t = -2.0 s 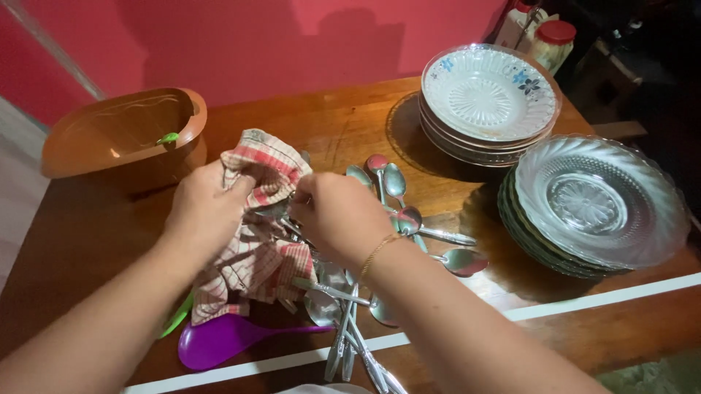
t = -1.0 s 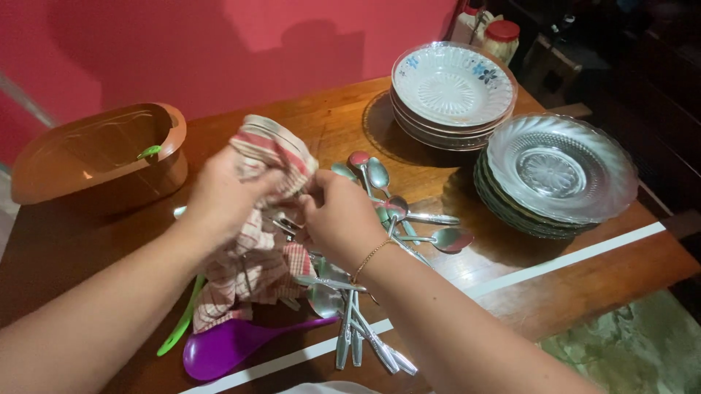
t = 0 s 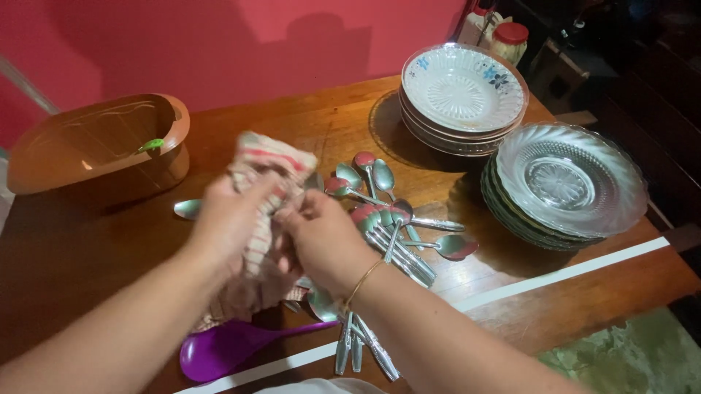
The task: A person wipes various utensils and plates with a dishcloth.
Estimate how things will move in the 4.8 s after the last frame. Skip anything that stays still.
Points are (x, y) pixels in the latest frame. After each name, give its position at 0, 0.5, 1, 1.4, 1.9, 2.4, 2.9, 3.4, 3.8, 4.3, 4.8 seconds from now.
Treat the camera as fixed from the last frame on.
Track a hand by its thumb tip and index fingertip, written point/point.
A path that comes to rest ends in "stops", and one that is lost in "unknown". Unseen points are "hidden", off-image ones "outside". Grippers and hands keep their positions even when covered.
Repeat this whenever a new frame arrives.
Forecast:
red and white checked dishcloth: (261, 219) (250, 222) (250, 236) (253, 234) (259, 215) (274, 197) (284, 203) (273, 238) (271, 246) (278, 240) (258, 215)
metal spoon with green handle: (286, 202) (278, 195) (297, 186) (299, 189) (281, 179) (290, 160) (303, 203) (303, 189) (294, 172) (312, 157) (350, 189)
left hand: (271, 179)/(274, 186) (272, 169)/(262, 163) (282, 210)/(280, 187) (290, 194)/(276, 176) (256, 139)/(266, 179) (292, 158)/(292, 194) (295, 192)/(306, 222) (241, 149)/(295, 165) (287, 181)/(300, 181) (308, 175)/(320, 178) (237, 144)/(270, 161)
right hand: (283, 210)/(282, 217) (290, 209)/(288, 216) (321, 208)/(324, 215) (307, 209)/(312, 220) (283, 192)/(283, 201) (297, 181)/(293, 192) (302, 165)/(305, 174) (304, 147)/(302, 148) (293, 148)/(291, 155) (308, 136)/(308, 148) (363, 155)/(351, 160)

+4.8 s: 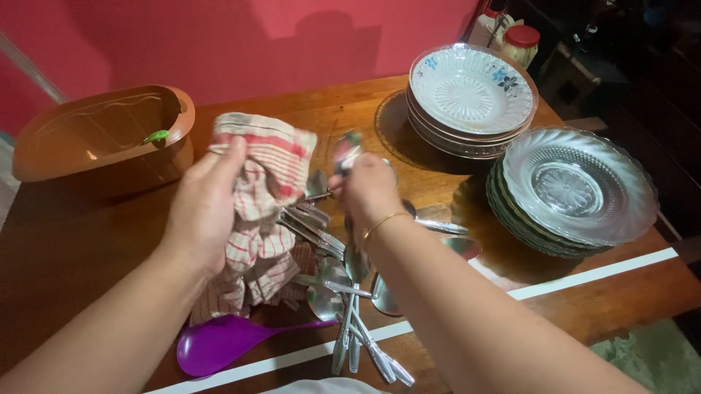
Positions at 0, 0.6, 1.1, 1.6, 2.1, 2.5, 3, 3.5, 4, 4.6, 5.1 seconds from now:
red and white checked dishcloth: (254, 217) (262, 219) (262, 222) (268, 229) (252, 217) (259, 220) (246, 221) (272, 230) (283, 241) (175, 254) (188, 253)
metal spoon with green handle: (350, 192) (293, 178) (296, 189) (300, 201) (304, 214) (303, 226) (282, 226) (299, 141) (295, 138) (70, 117) (164, 128)
left hand: (235, 143)/(269, 162) (254, 176)/(261, 161) (280, 162)/(265, 169) (274, 177)/(272, 181) (235, 123)/(270, 173) (277, 156)/(270, 162) (252, 169)/(258, 177) (281, 199)/(289, 209) (305, 206)/(312, 210) (99, 139)/(112, 145) (112, 154)/(144, 148)
right hand: (365, 157)/(352, 162) (278, 203)/(266, 194) (281, 192)/(264, 184) (277, 202)/(273, 210) (278, 179)/(265, 188) (281, 189)/(275, 194) (262, 197)/(256, 207) (296, 146)/(294, 146) (284, 151)/(285, 154) (122, 227)/(124, 171) (143, 207)/(145, 190)

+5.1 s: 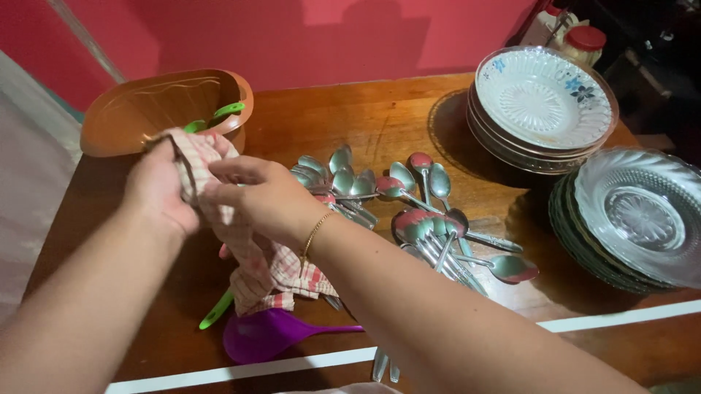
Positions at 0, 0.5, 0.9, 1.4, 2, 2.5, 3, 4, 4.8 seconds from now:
red and white checked dishcloth: (241, 239) (326, 230) (380, 208) (414, 189) (418, 187) (416, 184) (370, 98) (254, 187) (275, 108)
clear fluted glass plate: (544, 101) (544, 101) (544, 101) (544, 101) (552, 82) (559, 65) (480, 82) (341, 174) (339, 181)
left hand: (178, 137)/(208, 133) (324, 135)/(343, 147) (416, 113)/(418, 121) (477, 113)/(451, 102) (478, 121)/(458, 102) (456, 116)/(450, 107) outside (374, 166)/(356, 151) (274, 111)/(260, 85)
right hand: (214, 193)/(211, 175) (353, 159)/(348, 180) (491, 108)/(486, 115) (547, 119)/(581, 105) (568, 126)/(612, 106) (572, 85)/(611, 62) (507, 91)/(514, 70) (377, 150)/(377, 120) (379, 124)/(369, 105)

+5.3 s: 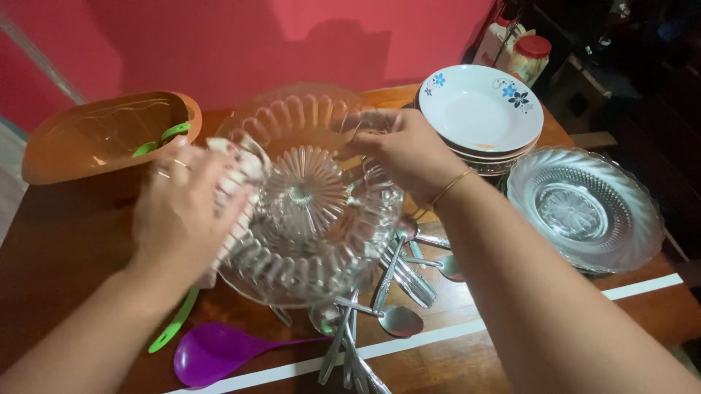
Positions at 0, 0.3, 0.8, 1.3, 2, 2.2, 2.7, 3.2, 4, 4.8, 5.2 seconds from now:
red and white checked dishcloth: (235, 192) (287, 177) (280, 165) (284, 162) (266, 173) (224, 179) (236, 195) (239, 214) (216, 223) (226, 224) (203, 226)
clear fluted glass plate: (305, 195) (301, 256) (288, 232) (296, 245) (271, 257) (268, 206) (277, 248) (270, 247) (294, 258) (269, 227) (267, 204)
left hand: (244, 189)/(227, 165) (287, 196)/(305, 169) (302, 158)/(298, 143) (307, 155)/(297, 123) (303, 144)/(282, 139) (243, 140)/(220, 129) (264, 147)/(241, 137) (309, 159)/(294, 128) (245, 138)/(224, 145) (243, 102)/(229, 107) (206, 100)/(182, 89)
right hand: (348, 142)/(339, 128) (321, 186)/(313, 187) (329, 190)/(303, 159) (321, 200)/(309, 192) (305, 200)/(286, 186) (323, 174)/(304, 128) (308, 159)/(283, 158) (326, 214)/(278, 181) (304, 163)/(298, 218) (307, 222)/(267, 150) (335, 185)/(289, 127)

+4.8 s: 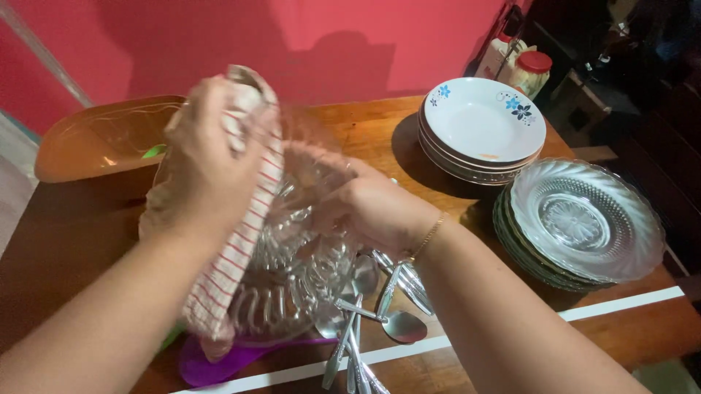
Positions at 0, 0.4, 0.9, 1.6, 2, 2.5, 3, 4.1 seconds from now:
red and white checked dishcloth: (239, 219) (215, 221) (215, 219) (204, 228) (199, 235) (208, 233) (195, 240) (196, 254)
clear fluted glass plate: (279, 224) (278, 202) (272, 200) (274, 189) (278, 208) (275, 216) (272, 227) (267, 222)
left hand: (261, 101)/(246, 105) (224, 98)/(201, 86) (225, 101)/(197, 85) (232, 92)/(211, 98) (223, 95)/(207, 107) (256, 119)/(239, 101) (266, 145)/(233, 134) (244, 149)/(216, 132)
right hand: (319, 220)/(281, 148) (347, 184)/(303, 126) (334, 181)/(298, 126) (345, 185)/(318, 122) (349, 180)/(309, 130) (337, 179)/(297, 136) (322, 168)/(293, 169) (320, 194)/(289, 168)

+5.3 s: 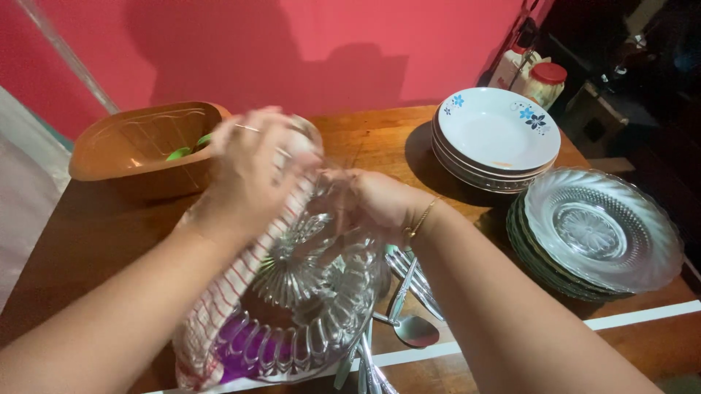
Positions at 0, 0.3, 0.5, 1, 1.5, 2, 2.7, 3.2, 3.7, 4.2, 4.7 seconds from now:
red and white checked dishcloth: (243, 257) (227, 251) (212, 220) (204, 202) (248, 161) (227, 212) (212, 251) (274, 140) (249, 119) (234, 153) (205, 156)
clear fluted glass plate: (294, 266) (274, 237) (294, 198) (275, 225) (276, 222) (338, 194) (292, 185) (292, 199) (274, 216) (310, 190) (295, 238)
left hand: (317, 156)/(292, 144) (260, 136)/(228, 136) (338, 205)/(329, 176) (311, 150)/(278, 119) (268, 154)/(250, 129) (267, 253)/(332, 210) (195, 157)/(183, 159) (293, 129)/(298, 104) (237, 118)/(242, 107) (215, 179)/(230, 152) (206, 140)/(213, 129)
right hand: (333, 217)/(299, 176) (306, 187)/(298, 158) (364, 126)/(340, 157) (329, 133)/(305, 164) (329, 124)/(295, 142) (405, 112)/(365, 141) (375, 124)/(368, 150) (351, 126)/(344, 149) (329, 129)/(315, 151) (367, 103)/(356, 133) (321, 138)/(324, 162)

